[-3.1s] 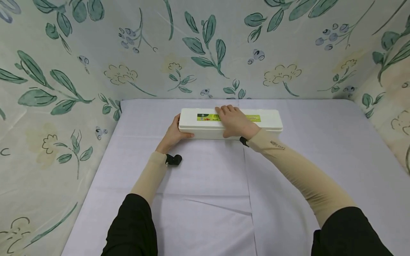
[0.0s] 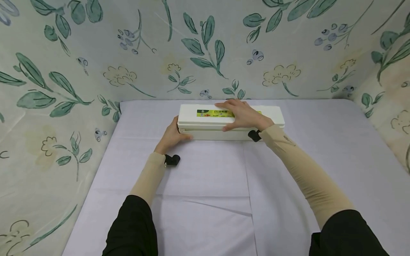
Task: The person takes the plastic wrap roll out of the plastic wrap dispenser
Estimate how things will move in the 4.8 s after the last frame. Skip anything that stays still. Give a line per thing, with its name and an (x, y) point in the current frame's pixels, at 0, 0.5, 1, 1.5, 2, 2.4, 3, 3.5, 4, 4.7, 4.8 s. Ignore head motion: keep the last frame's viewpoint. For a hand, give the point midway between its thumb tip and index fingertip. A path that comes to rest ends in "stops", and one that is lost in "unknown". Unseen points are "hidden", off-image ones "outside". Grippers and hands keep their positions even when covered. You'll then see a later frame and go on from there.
white dispenser lid with yellow-green label: (231, 115) (231, 116) (233, 115) (236, 115) (237, 115) (243, 115) (251, 115) (259, 115) (266, 116) (273, 118) (274, 118)
right hand: (223, 117) (222, 117) (224, 117) (227, 116) (229, 117) (233, 117) (241, 116) (249, 116) (256, 116) (264, 118) unknown

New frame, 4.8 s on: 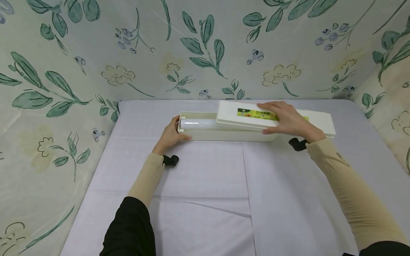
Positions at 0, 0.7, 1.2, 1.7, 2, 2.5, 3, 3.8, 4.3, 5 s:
white dispenser lid with yellow-green label: (274, 118) (281, 119) (286, 121) (293, 122) (296, 122) (301, 123) (307, 125) (317, 127) (326, 128) (336, 132)

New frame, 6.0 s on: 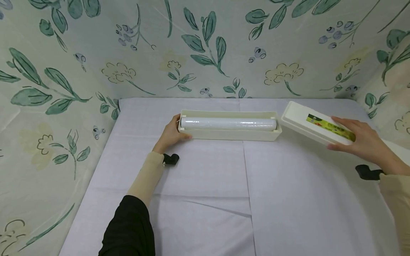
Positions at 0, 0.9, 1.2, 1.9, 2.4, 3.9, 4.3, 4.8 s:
white dispenser lid with yellow-green label: (350, 137) (354, 142) (352, 145) (347, 149) (345, 151) (338, 156) stops
right hand: (335, 130) (339, 134) (338, 137) (334, 141) (333, 144) (327, 146) (319, 132) (303, 111)

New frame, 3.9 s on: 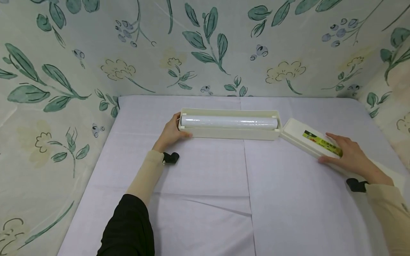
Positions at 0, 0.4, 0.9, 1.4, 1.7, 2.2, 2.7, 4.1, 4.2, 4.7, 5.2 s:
right hand: (328, 145) (320, 132) (305, 110) (277, 103) (262, 105) (245, 112) (236, 117) (223, 121) stops

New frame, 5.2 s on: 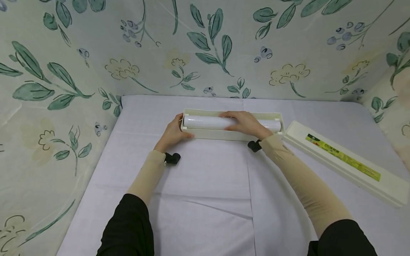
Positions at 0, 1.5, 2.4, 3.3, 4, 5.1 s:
plastic wrap roll: (233, 124) (237, 117) (249, 116) (271, 120) (285, 122) (305, 127)
right hand: (225, 122) (229, 116) (240, 115) (262, 117) (274, 119) (292, 122)

